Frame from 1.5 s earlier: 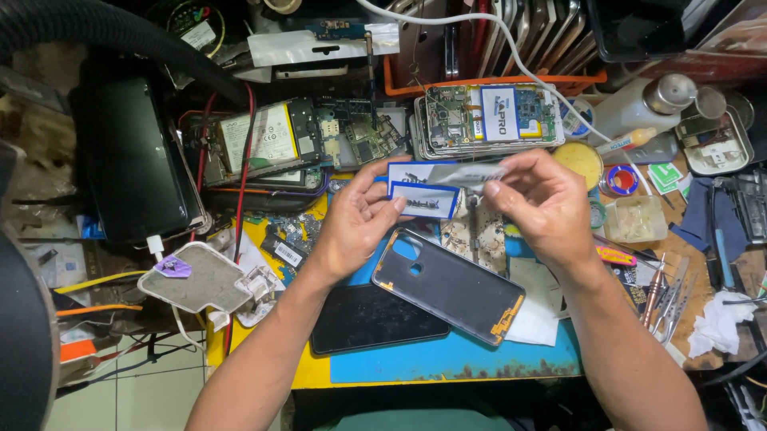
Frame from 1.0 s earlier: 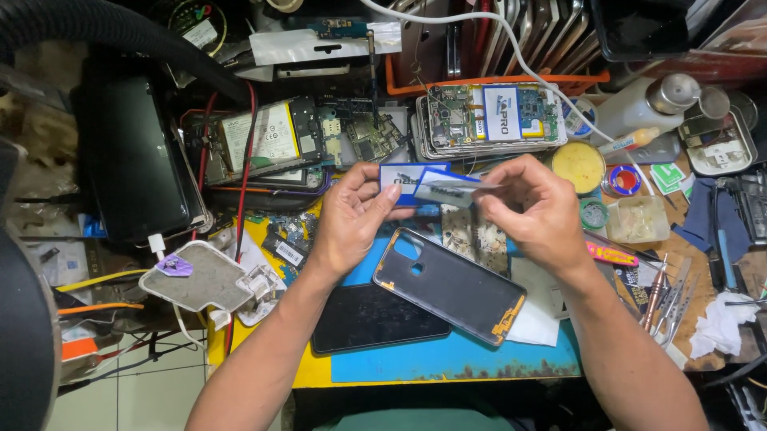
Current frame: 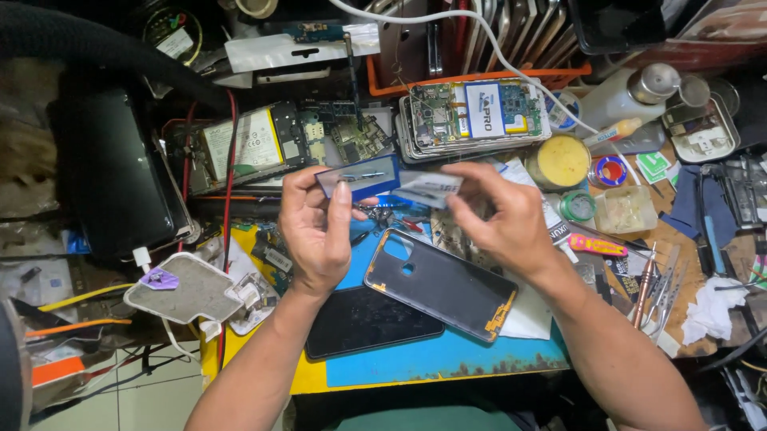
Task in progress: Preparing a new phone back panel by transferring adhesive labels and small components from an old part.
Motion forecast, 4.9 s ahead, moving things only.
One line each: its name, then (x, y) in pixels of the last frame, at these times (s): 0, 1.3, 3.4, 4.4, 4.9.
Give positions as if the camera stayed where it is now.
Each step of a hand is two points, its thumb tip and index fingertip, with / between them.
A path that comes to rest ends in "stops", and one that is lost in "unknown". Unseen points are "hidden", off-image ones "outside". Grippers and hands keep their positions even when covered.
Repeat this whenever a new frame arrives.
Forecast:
blue-edged silver parts packet: (360, 178) (410, 228) (431, 233) (442, 253) (453, 267)
silver SPARE packet with barcode: (428, 188) (407, 194) stops
black-handled scissors: hidden hidden hidden (517, 292) (500, 311)
left hand: (344, 191)/(341, 175) (421, 231)/(414, 211) (437, 236)/(443, 230) (450, 254)/(448, 251) (463, 276)/(462, 283)
right hand: (452, 200)/(449, 171) outside outside (500, 326)/(513, 270) (475, 332)/(488, 292)

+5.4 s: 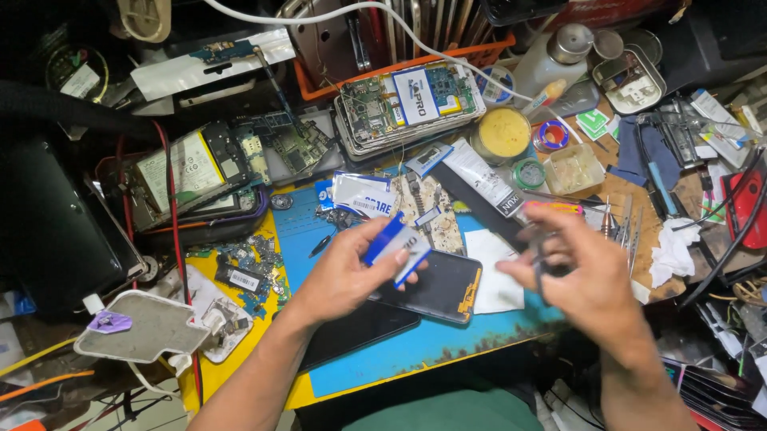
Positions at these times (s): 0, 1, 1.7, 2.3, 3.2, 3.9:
dark phone back cover: (429, 285) (429, 285) (429, 285) (429, 285) (406, 275) (412, 245)
blue-edged silver parts packet: (398, 250) (389, 229) (365, 222) (361, 220) hidden (292, 229)
black-handled scissors: (537, 249) (613, 187) stops
thin dark side-button strip: hidden hidden hidden (377, 209) (365, 232) (376, 216)
left hand: (408, 256)/(419, 244) (384, 241)/(403, 208) (373, 223)/(377, 235) (366, 222)/(370, 228) (362, 246)/(363, 212) (362, 225)/(376, 207)
right hand: (504, 278)/(526, 210) (426, 233)/(418, 201) (394, 217)/(387, 208) (392, 202)/(385, 194) (395, 245)/(387, 246) (395, 216)/(390, 213)

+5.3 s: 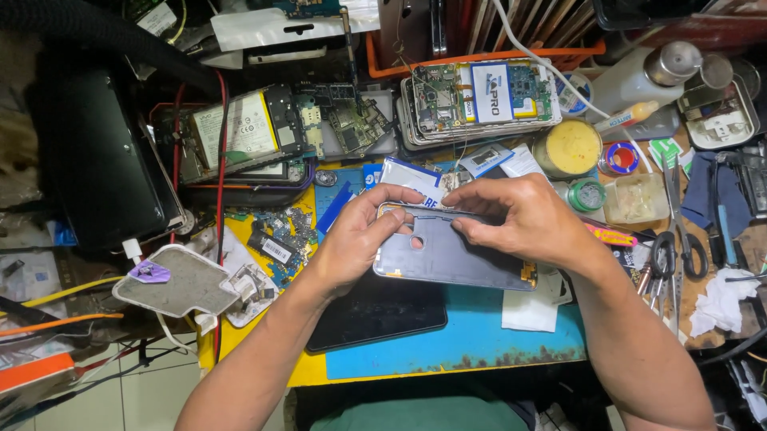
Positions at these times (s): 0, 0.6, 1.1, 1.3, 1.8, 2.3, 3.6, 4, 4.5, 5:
dark phone back cover: (453, 249) (449, 255) (448, 262) (448, 259) (436, 232) (431, 229) (444, 262) (444, 260) (426, 253) (426, 264)
left hand: (401, 211)/(418, 197) (401, 212)/(421, 196) (405, 219)/(425, 204) (404, 214)/(424, 199) (385, 198)/(403, 180) (385, 198)/(404, 182) (405, 222)/(424, 210) (409, 227)/(411, 195) (410, 223)/(397, 210) (416, 234)/(411, 221)
right hand: (459, 225)/(449, 204) (465, 228)/(459, 215) (467, 239)/(461, 227) (468, 235)/(458, 219) (452, 206)/(442, 204) (448, 202)/(436, 199) (465, 237)/(461, 228) (460, 231)/(450, 219) (451, 238)/(438, 219) (455, 251)/(441, 245)

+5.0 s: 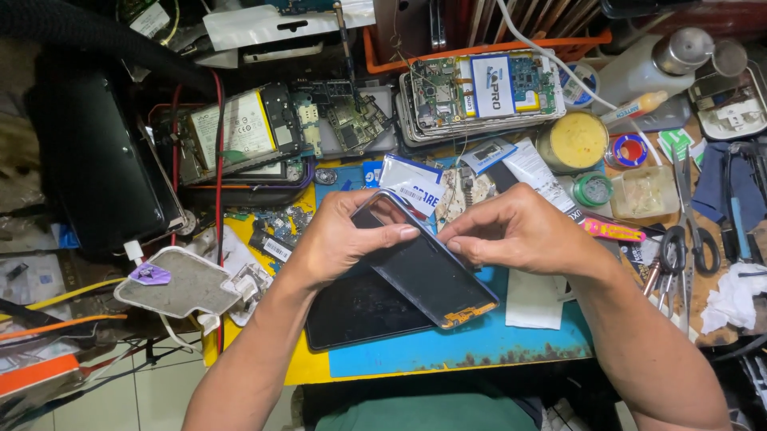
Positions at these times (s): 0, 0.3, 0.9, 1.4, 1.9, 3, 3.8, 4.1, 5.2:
right hand: (455, 248)/(441, 243) (446, 247)/(437, 246) (443, 246)/(434, 247) (450, 235)/(433, 240) (450, 237)/(442, 214) (445, 230)/(443, 234) (443, 233)/(439, 236) (441, 230)/(443, 238) (443, 224)/(443, 239)

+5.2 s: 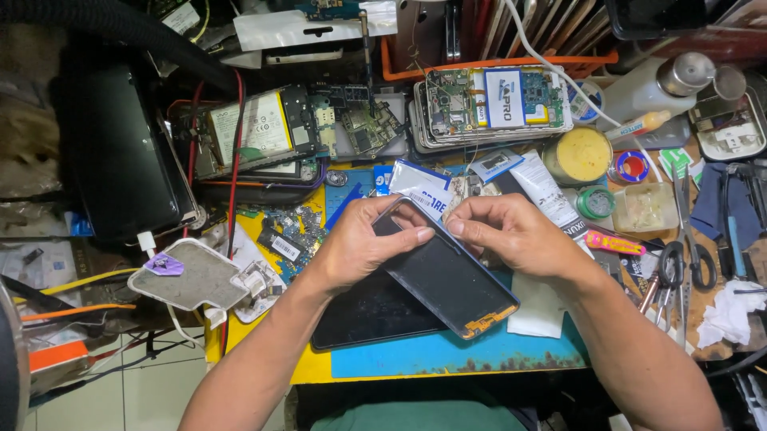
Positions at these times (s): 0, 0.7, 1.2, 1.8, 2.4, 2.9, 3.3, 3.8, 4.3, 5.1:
dark phone back cover: (445, 271) (453, 267) (444, 260) (452, 261) (458, 267) (453, 264) (454, 264) (448, 258) (444, 250) (450, 249)
left hand: (428, 235)/(429, 224) (427, 231)/(436, 223) (421, 224)/(430, 213) (423, 230)/(433, 215) (432, 239)/(441, 222) (432, 225)/(437, 219) (432, 228)/(438, 219) (426, 216)/(431, 205) (412, 203)/(431, 201) (420, 223)/(430, 207)
right hand: (451, 228)/(450, 244) (459, 240)/(459, 230) (457, 221)/(428, 211) (457, 230)/(456, 214) (452, 239)/(456, 225) (445, 236)/(450, 223) (452, 242)/(450, 227) (441, 226)/(441, 222) (435, 231)/(444, 224) (447, 224)/(450, 222)

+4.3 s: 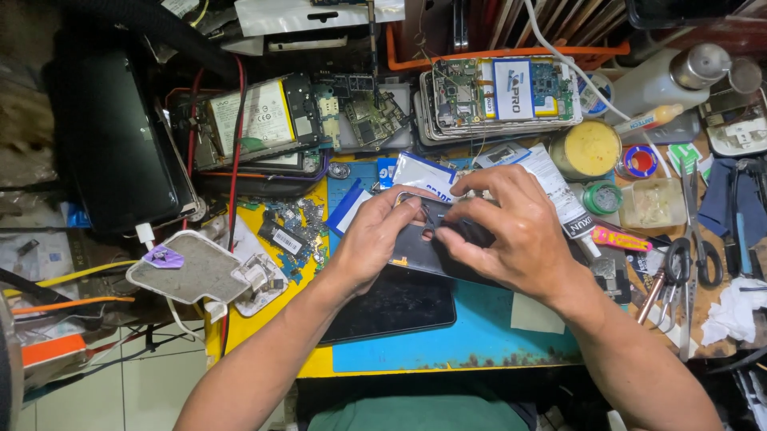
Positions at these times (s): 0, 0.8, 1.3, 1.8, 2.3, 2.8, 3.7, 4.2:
left hand: (417, 198)/(436, 195) (425, 217)/(435, 201) (423, 223)/(435, 201) (424, 213)/(436, 201) stops
right hand: (440, 226)/(450, 219) (452, 219)/(456, 217) (451, 223)/(446, 220) (473, 213)/(472, 200) (475, 220)/(482, 215) (482, 206)/(490, 209) (462, 225)/(466, 217) (473, 210)/(479, 202)

